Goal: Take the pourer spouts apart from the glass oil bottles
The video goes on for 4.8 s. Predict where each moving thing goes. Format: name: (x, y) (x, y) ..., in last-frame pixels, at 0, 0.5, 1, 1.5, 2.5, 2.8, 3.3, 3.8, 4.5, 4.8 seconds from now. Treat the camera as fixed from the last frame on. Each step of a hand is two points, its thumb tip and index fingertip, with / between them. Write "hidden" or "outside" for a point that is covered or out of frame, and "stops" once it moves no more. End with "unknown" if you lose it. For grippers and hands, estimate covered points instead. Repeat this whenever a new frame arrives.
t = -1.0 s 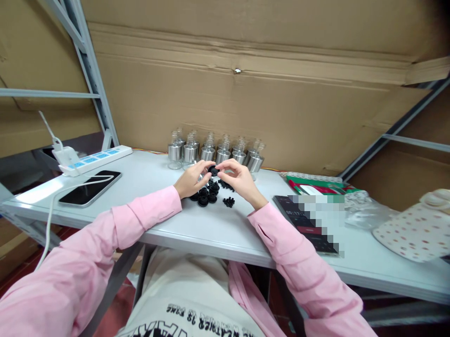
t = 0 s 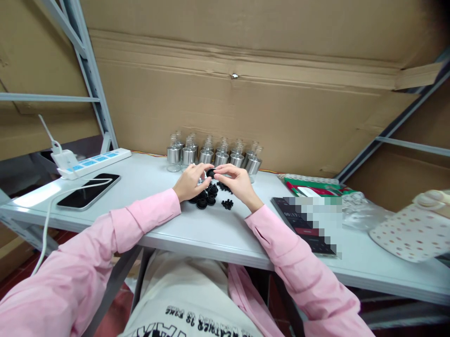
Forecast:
steel and black pourer spout: (210, 173) (209, 174) (209, 173) (210, 175) (211, 180) (211, 179) (211, 183) (210, 183) (213, 178) (209, 178)
left hand: (209, 178)/(213, 170) (210, 180)/(213, 171) (207, 179)/(212, 170) (208, 179)/(203, 183) (209, 183)/(206, 186) (209, 184)/(208, 185) (209, 188)/(201, 191) (208, 189)/(199, 191) (213, 184)/(214, 175) (208, 182)/(212, 174)
right hand: (214, 176)/(215, 176) (214, 178)/(215, 176) (214, 177)/(215, 175) (213, 180)/(214, 168) (215, 185)/(210, 177) (213, 185)/(208, 177) (215, 190)/(210, 182) (215, 191)/(213, 185) (215, 184)/(220, 176) (218, 179)/(214, 176)

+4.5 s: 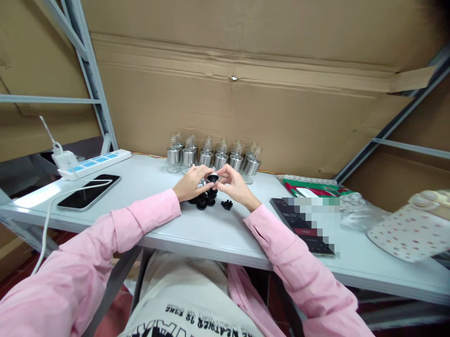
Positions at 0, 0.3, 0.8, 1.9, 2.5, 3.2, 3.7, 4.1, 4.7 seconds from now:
steel and black pourer spout: (212, 179) (209, 179) (209, 180) (209, 179) (201, 171) (206, 174) (204, 177) stops
small black spout lever: hidden hidden hidden (225, 176) (220, 170) (216, 173) (212, 174) stops
left hand: (212, 184)/(213, 176) (208, 183)/(212, 175) (211, 184)/(214, 177) (208, 185)/(212, 176) (200, 167)/(206, 171) (199, 173)/(207, 170) (210, 167)/(206, 175) stops
right hand: (215, 185)/(219, 177) (218, 180)/(214, 177) (233, 183)/(233, 185) (230, 180)/(229, 183) (222, 175)/(223, 177) (220, 178)/(221, 178) (217, 181)/(216, 180) (217, 179)/(216, 178) (215, 179)/(211, 178)

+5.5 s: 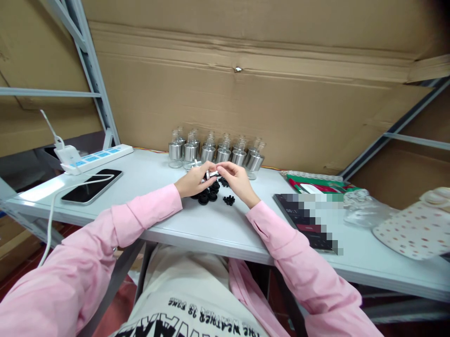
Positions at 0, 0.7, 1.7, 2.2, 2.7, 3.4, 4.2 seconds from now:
left hand: (216, 178)/(214, 173) (214, 176)/(216, 170) (215, 177)/(215, 170) (216, 182)/(214, 172) (217, 183)/(214, 173) (218, 188)/(209, 178) (217, 181)/(208, 174)
right hand: (218, 167)/(216, 169) (214, 175)/(213, 169) (217, 172)/(216, 166) (217, 173)/(213, 167) (215, 178)/(214, 171) (214, 179)/(213, 173) (215, 174)/(216, 169)

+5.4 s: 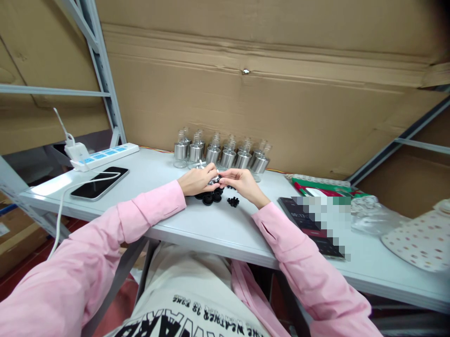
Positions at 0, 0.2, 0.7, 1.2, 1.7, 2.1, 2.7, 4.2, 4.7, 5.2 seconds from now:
steel and black pourer spout: (214, 180) (215, 179) (215, 177) (215, 175) (215, 177) (215, 180) (214, 180) (216, 179) (214, 177) (229, 167)
left hand: (218, 184)/(214, 176) (217, 183)/(214, 175) (216, 182)/(213, 175) (216, 181)/(212, 174) (217, 182)/(212, 176) (220, 189)/(214, 177) (220, 186)/(215, 179) (216, 183)/(216, 176) (219, 185)/(216, 175) (203, 159)/(194, 145)
right hand: (219, 182)/(218, 177) (219, 180)/(219, 177) (220, 180)/(219, 176) (220, 178)/(220, 175) (219, 179)/(219, 175) (220, 177)/(217, 176) (218, 183)/(216, 177) (219, 179)/(217, 175) (219, 178)/(220, 176) (236, 159)/(237, 164)

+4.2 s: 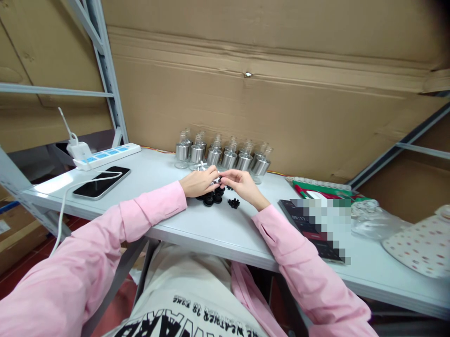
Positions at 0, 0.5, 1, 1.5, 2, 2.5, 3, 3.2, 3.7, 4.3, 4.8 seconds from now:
steel and black pourer spout: (217, 180) (215, 178) (230, 169) (244, 171) (249, 169) (247, 166) (233, 168) (235, 165) (234, 166) (235, 169) (233, 172)
glass oil bottle with steel sleeve: (181, 154) (181, 154) (181, 154) (179, 151) (227, 197) (227, 200) stops
left hand: (217, 184)/(217, 177) (220, 186)/(217, 176) (205, 160)/(196, 146) (186, 154)/(175, 141) (231, 202)/(224, 184) (232, 213)/(225, 192) stops
right hand: (220, 180)/(218, 176) (220, 179)/(221, 177) (237, 161)/(238, 166) (257, 153)/(254, 162) (249, 155)/(249, 163) (265, 132)/(252, 158) (231, 135)/(226, 158) (231, 129)/(218, 141) (190, 130)/(193, 152) (194, 140)/(201, 166) (190, 155)/(209, 178)

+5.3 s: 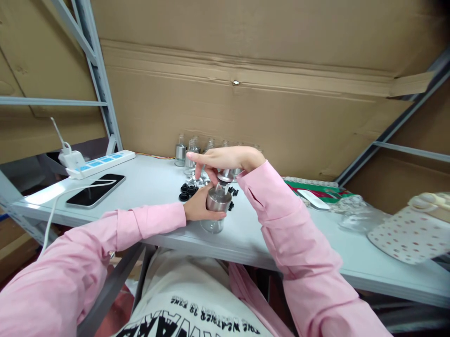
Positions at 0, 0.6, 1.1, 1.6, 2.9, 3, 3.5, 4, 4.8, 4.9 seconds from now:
steel and black pourer spout: (226, 175) (225, 169) (172, 137) (174, 138) (177, 135) stops
glass oil bottle with steel sleeve: (218, 203) (216, 200) (172, 159) (174, 160) stops
left hand: (225, 216)/(222, 193) (225, 211)/(219, 187) (181, 160)/(170, 151) (178, 161)/(169, 152) (178, 173)/(169, 155) (178, 173)/(170, 156) (180, 173)/(171, 156) (179, 171)/(167, 153) (204, 181)/(207, 179) (204, 181)/(207, 179)
right hand: (183, 160)/(200, 181) (223, 104)/(206, 125) (242, 149)/(238, 150) (238, 156)/(235, 157) (218, 182)/(215, 184) (217, 183)/(215, 185) (217, 185)/(216, 188) (217, 184)/(216, 188) (220, 177)/(220, 181) (220, 180)/(219, 183)

